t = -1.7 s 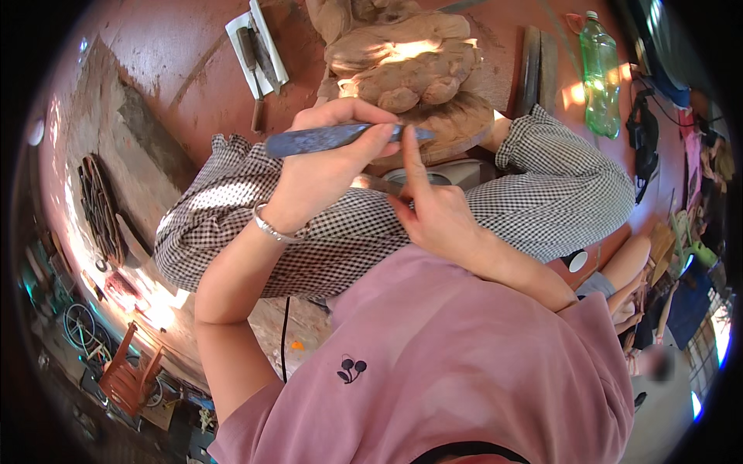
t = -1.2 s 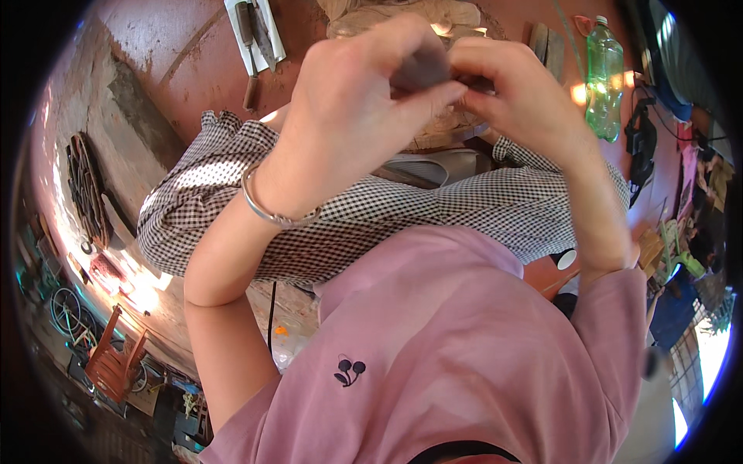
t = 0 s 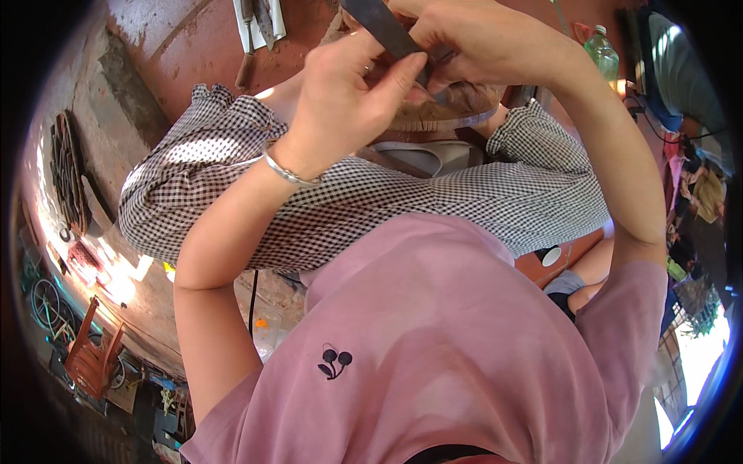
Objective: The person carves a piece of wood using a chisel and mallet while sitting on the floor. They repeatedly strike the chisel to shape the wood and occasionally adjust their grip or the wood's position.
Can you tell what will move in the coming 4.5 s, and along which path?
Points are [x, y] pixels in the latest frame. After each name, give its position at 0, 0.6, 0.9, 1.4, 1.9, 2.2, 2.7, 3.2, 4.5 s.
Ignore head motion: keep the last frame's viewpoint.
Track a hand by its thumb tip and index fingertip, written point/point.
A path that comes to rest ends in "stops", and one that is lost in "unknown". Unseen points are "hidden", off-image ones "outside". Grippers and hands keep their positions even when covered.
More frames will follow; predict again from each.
flat steel carving chisel: [387, 31] [373, 20] [375, 25] [544, 88] [564, 91] [584, 117] [557, 76] [550, 64] [541, 69]
carved wooden statue: [441, 107] [441, 107] [441, 107] [427, 18] [433, 18] [437, 22] [441, 21] [433, 5] outside
left hand: [414, 64]/[411, 53] [399, 53]/[396, 43] [406, 56]/[400, 44] [432, 133]/[447, 112] [430, 111]/[443, 98] [447, 107]/[458, 93] [451, 102]/[458, 88] [456, 103]/[464, 89] [480, 138]/[493, 119]
right hand: [433, 73]/[418, 61] [422, 74]/[409, 53] [412, 60]/[404, 43] [511, 85]/[512, 84] [527, 89]/[531, 88] [553, 108]/[555, 110] [540, 68]/[543, 68] [531, 62]/[533, 64] [517, 78]/[519, 78]

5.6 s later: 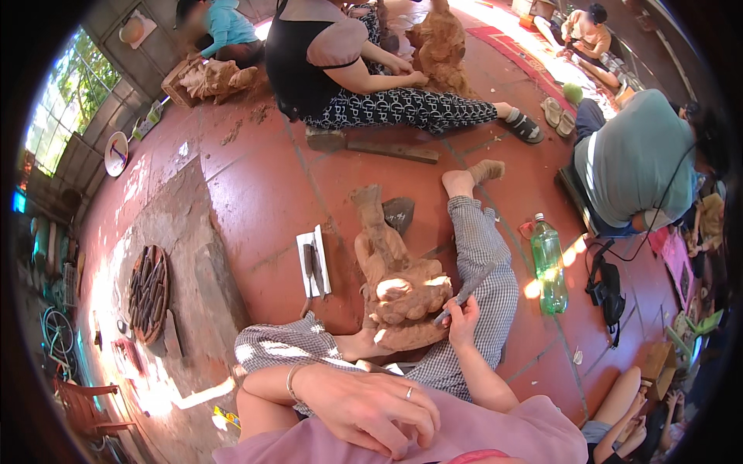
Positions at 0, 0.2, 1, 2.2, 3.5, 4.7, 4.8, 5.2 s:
flat steel carving chisel: [464, 293] [464, 294] [470, 291] [448, 302] [473, 289] stops
left hand: [400, 452]/[400, 449] [403, 436]/[402, 432] outside [397, 354]/[380, 303] [244, 322]/[235, 318] [238, 349]/[233, 352] [241, 327]/[239, 328] [289, 307]/[285, 301]
right hand: [451, 300]/[453, 301] [452, 300]/[454, 300] [457, 295]/[460, 294] [444, 298]/[447, 299] [460, 291]/[466, 293] [464, 288]/[470, 290] [466, 288]/[471, 290] [457, 294]/[460, 295]

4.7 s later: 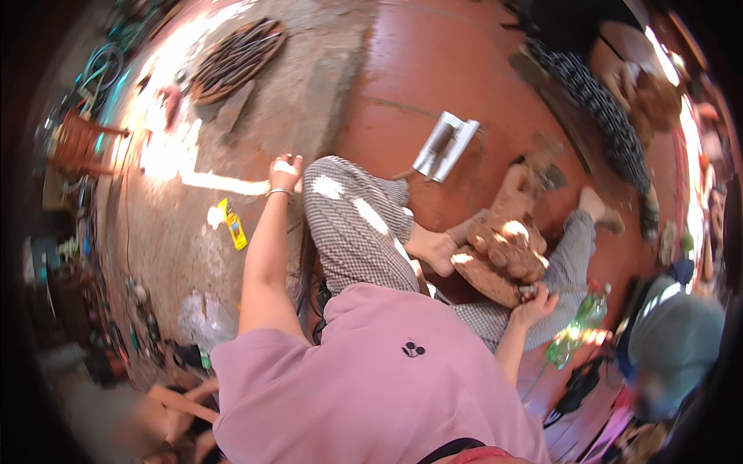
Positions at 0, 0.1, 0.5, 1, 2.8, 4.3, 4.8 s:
flat steel carving chisel: [550, 289] [547, 293] [548, 289] [548, 290] hidden [582, 270] [581, 267]
flat wooden slab: [234, 109] [234, 109] [234, 109] [234, 109] [247, 101] [268, 131] [275, 134]
left hand: [300, 160]/[291, 159] [324, 143]/[318, 142] [385, 162]/[384, 153] [307, 115]/[300, 109] [257, 125]/[242, 126] [281, 141]/[261, 136] [282, 140]/[271, 138]

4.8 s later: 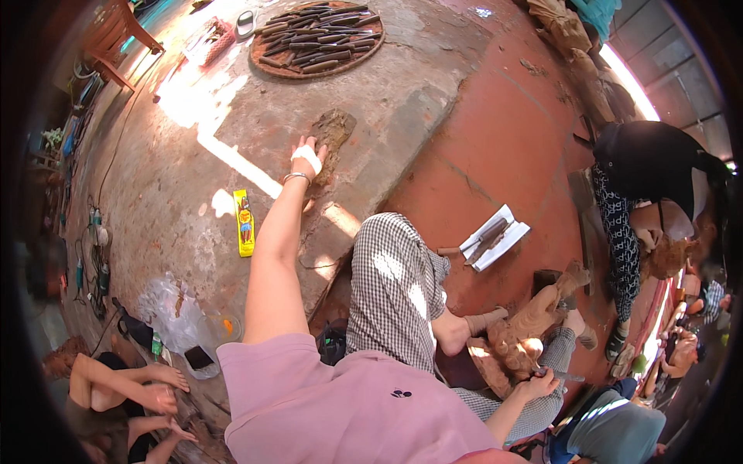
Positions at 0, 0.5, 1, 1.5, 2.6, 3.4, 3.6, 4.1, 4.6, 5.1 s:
flat steel carving chisel: [560, 375] [544, 370] [547, 375] [549, 371] [539, 362] stops
flat wooden slab: [329, 142] [330, 152] [332, 164] [342, 183] [312, 227] hidden hidden hidden hidden hidden
left hand: [327, 148]/[314, 138] [340, 140]/[336, 105] [332, 153]/[336, 117] [332, 159]/[328, 154] [319, 200]/[281, 172] [348, 237]/[346, 226] [352, 235]/[349, 221] [384, 246]/[385, 220] [379, 239]/[388, 207] [357, 225]/[378, 190]
right hand: [552, 369]/[551, 374] [542, 365]/[542, 370] [536, 366]/[536, 370] [537, 363]/[536, 368] [537, 357]/[534, 363] stops

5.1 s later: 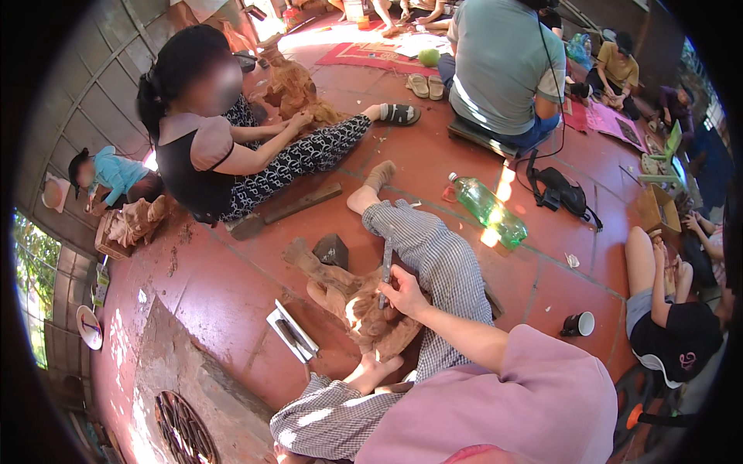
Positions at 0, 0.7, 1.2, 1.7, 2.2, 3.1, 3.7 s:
flat steel carving chisel: [385, 274] [410, 254] [435, 280] [431, 290] [444, 287] [425, 288] [422, 287]
left hand: [308, 432]/[282, 416] [386, 358]/[358, 345] [404, 358]/[367, 341] stops
right hand: [379, 284]/[386, 285] [401, 270]/[405, 270] [414, 288]/[418, 284] [405, 302]/[407, 299] [418, 301]/[423, 298] [415, 308]/[413, 304] [413, 316]/[414, 312]

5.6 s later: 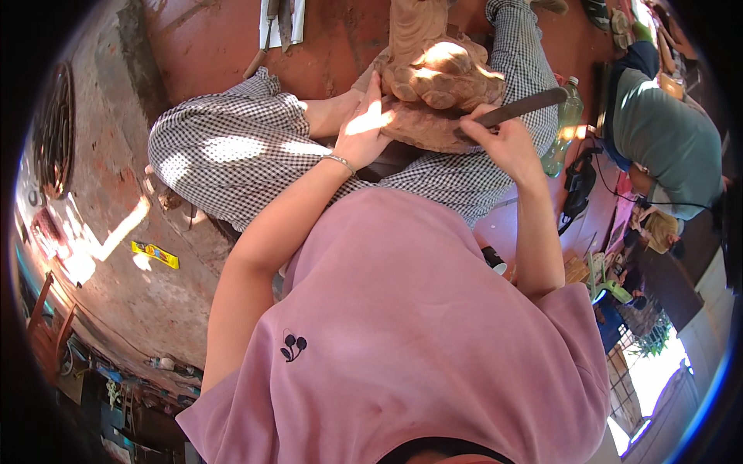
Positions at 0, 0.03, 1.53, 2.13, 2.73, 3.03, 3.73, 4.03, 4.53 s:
flat steel carving chisel: [511, 111] [506, 114] [519, 120] [494, 119] [398, 87] [408, 90] [437, 81] [417, 76] [420, 72]
left hand: [398, 127]/[373, 77] [397, 128]/[373, 77] [396, 123]/[369, 73] [399, 124]/[369, 72] [396, 127]/[369, 76] [395, 127]/[369, 73] [437, 127]/[433, 118] [432, 118]/[426, 111] [427, 112]/[422, 109]
right hand: [464, 125]/[471, 126] [462, 128]/[469, 127] [467, 122]/[470, 121] [461, 132]/[462, 121] [427, 117]/[414, 105] [430, 115]/[423, 107] [438, 112]/[434, 111] [428, 106]/[424, 100] [419, 102]/[419, 99]

